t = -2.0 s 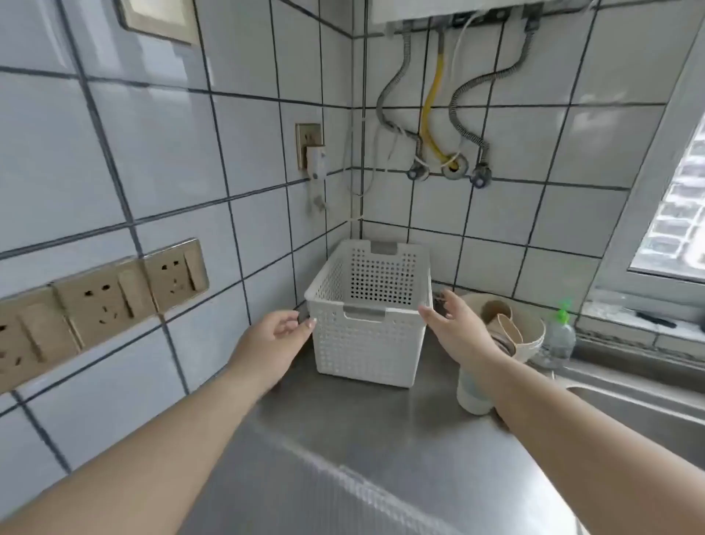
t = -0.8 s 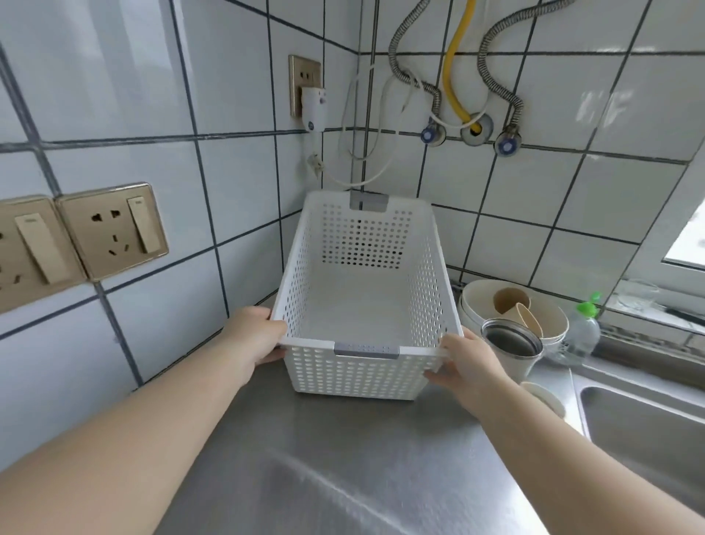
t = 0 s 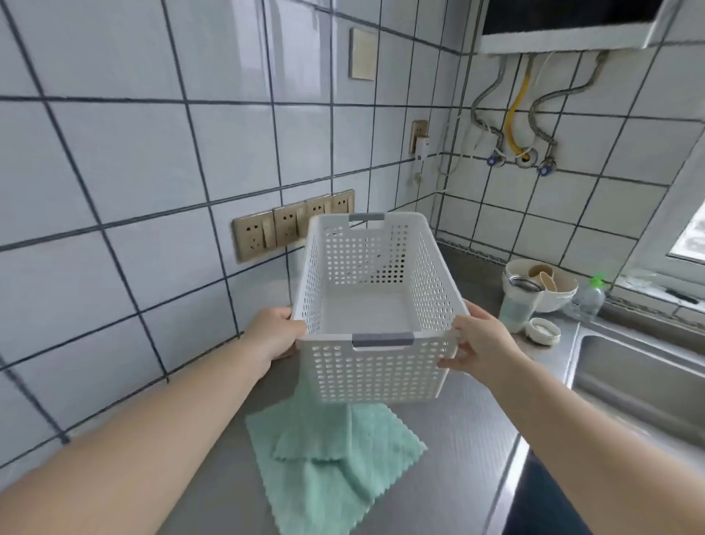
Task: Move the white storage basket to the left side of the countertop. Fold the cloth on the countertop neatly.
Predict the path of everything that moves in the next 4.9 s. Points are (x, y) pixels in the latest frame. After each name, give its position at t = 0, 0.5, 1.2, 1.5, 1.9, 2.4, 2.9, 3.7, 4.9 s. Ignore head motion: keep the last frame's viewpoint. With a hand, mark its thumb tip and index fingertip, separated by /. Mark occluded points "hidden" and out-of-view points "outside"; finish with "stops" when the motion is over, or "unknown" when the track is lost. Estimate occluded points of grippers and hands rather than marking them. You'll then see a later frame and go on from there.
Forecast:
white perforated storage basket: (374, 311) outside outside outside outside outside outside hidden hidden
left hand: (300, 331)/(314, 325) outside outside outside outside outside unknown
right hand: (455, 336)/(436, 302) outside/(285, 516) outside/(151, 528) outside/(158, 510) outside/(158, 520) outside/(213, 515) unknown

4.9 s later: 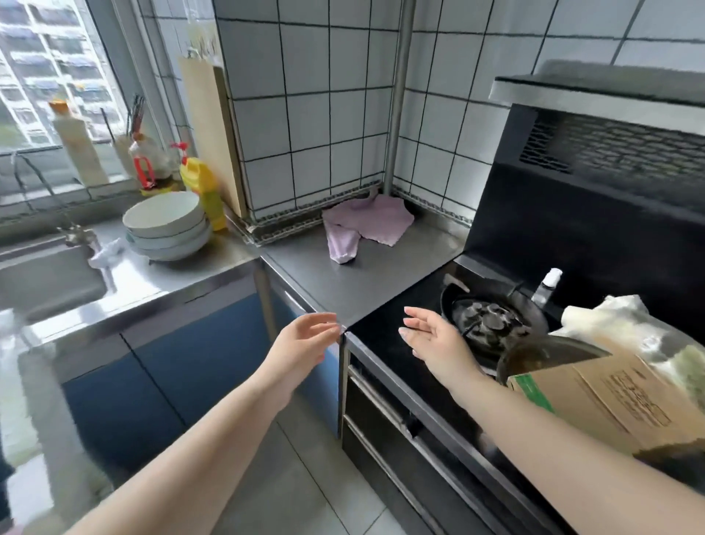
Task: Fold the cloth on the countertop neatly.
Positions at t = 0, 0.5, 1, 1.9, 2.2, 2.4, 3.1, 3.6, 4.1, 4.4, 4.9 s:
pink and grey cloth: (374, 216) (374, 216) (374, 216) (371, 213) (371, 209) (373, 201) (366, 204) (329, 258) (313, 287) (316, 290) (319, 294)
left hand: (341, 326)/(341, 315) (325, 229)/(327, 223) (326, 215)/(331, 214) (337, 221)/(344, 223) (336, 213)/(342, 218) (342, 197)/(347, 200) (332, 169)/(335, 171) (301, 225)/(298, 227) (293, 258)/(291, 260) (293, 259)/(291, 261) (300, 259)/(297, 260)
right hand: (401, 331)/(401, 309) (374, 240)/(376, 231) (368, 224)/(372, 222) (378, 236)/(378, 238) (391, 232)/(390, 233) (399, 220)/(398, 221) (404, 190)/(403, 194) (366, 260)/(363, 260) (353, 294)/(354, 292) (361, 280)/(363, 278) (366, 285)/(366, 285)

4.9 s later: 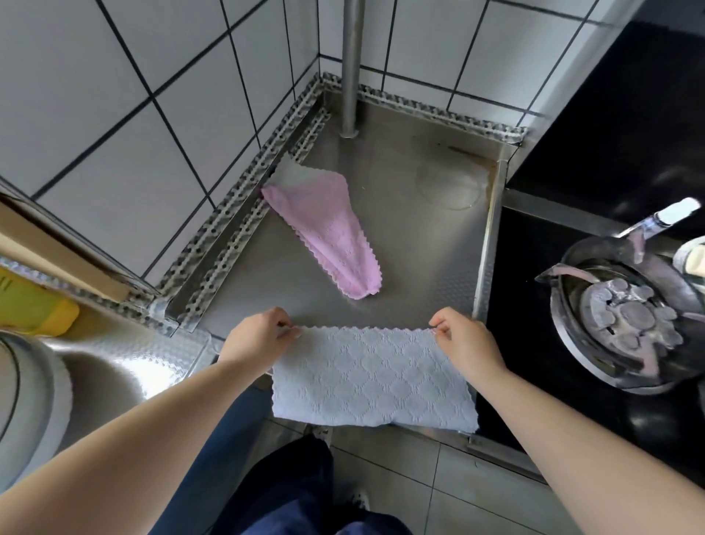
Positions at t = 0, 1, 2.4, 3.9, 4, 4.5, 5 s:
pink and grey cloth: (372, 376) (370, 366) (338, 361) (288, 334) (281, 318) (284, 307) (285, 306)
left hand: (297, 324)/(287, 323) (360, 392)/(355, 362) (309, 415)/(320, 410) (262, 368)/(262, 325) (255, 357)/(254, 315) (242, 306)/(246, 318) (244, 300)/(245, 307)
right hand: (439, 327)/(433, 323) (388, 380)/(379, 344) (386, 351)/(347, 333) (349, 353)/(340, 360) (337, 334)/(333, 348) (318, 292)/(326, 303) (320, 291)/(330, 304)

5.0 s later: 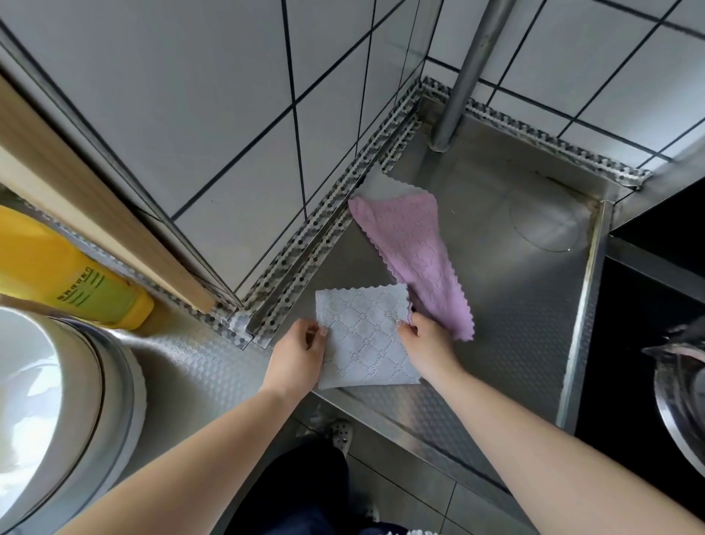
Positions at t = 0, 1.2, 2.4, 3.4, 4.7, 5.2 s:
pink and grey cloth: (365, 336) (364, 332) (326, 324) (322, 314) stops
pink and grey cloth: (412, 248) (412, 248) (412, 248) (415, 231) (618, 226) (605, 113)
left hand: (323, 324)/(321, 329) (361, 339)/(347, 296) (340, 332)/(347, 293) (415, 284)/(429, 272) (589, 93)/(587, 86) outside
right hand: (400, 323)/(407, 337) (367, 338)/(382, 299) (393, 332)/(393, 312) (463, 298)/(454, 285) outside outside

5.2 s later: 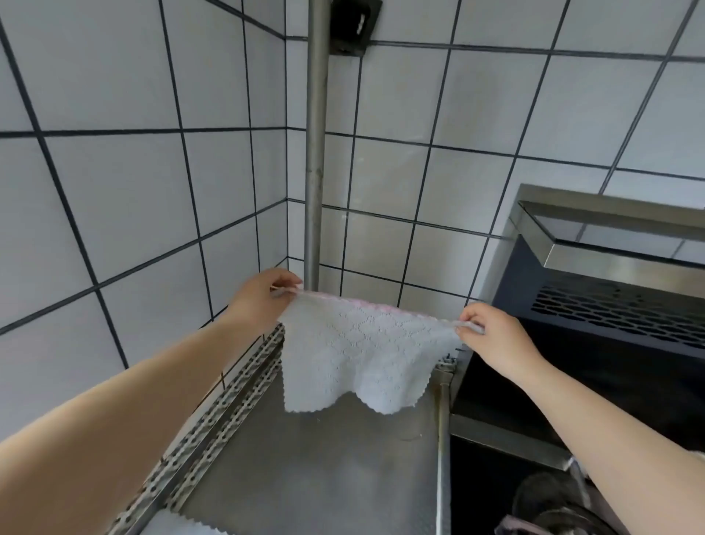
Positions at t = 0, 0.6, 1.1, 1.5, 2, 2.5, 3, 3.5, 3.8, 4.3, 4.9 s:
pink and grey cloth: (359, 349) (354, 521) (359, 534) (357, 534) (357, 529) (354, 527) (353, 528) outside outside outside outside
left hand: (292, 291)/(302, 282) (271, 495)/(277, 487) (282, 473)/(283, 462) (286, 467)/(286, 460) (292, 462)/(289, 454) (356, 531)/(350, 502) (332, 533)/(330, 494) outside outside outside outside
right hand: (456, 330)/(457, 329) (430, 504)/(428, 504) (433, 508)/(435, 507) (431, 497)/(435, 498) (444, 492)/(445, 490) outside/(369, 511) outside/(391, 511) (373, 518)/(348, 509) outside outside outside

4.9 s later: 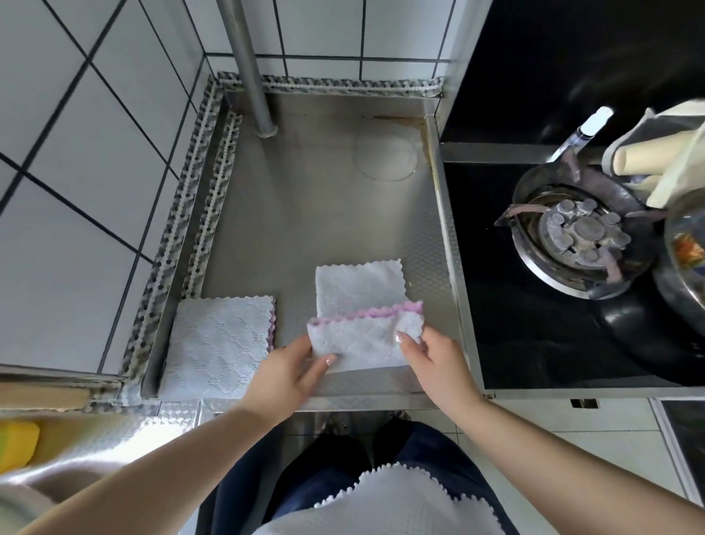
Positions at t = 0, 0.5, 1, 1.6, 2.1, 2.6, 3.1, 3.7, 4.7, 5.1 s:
pink and grey cloth: (363, 320) (362, 304) (364, 302) (365, 308) (363, 307) (347, 316) (225, 339) (223, 346) (234, 344) (234, 343)
left hand: (336, 351)/(328, 354) (333, 288)/(328, 310) (323, 290)/(318, 280) (355, 303)/(340, 277) (315, 313)/(322, 302) (307, 317)/(311, 306) (160, 356)/(162, 321) (201, 374)/(180, 338) (216, 362)/(211, 329) (203, 352)/(194, 315)
right hand: (397, 334)/(416, 362) (392, 275)/(404, 298) (400, 272)/(416, 252) (368, 315)/(379, 281) (407, 302)/(421, 273) (382, 313)/(380, 315) (270, 326)/(268, 319) (259, 336)/(262, 331) (267, 347)/(264, 317) (255, 345)/(265, 331)

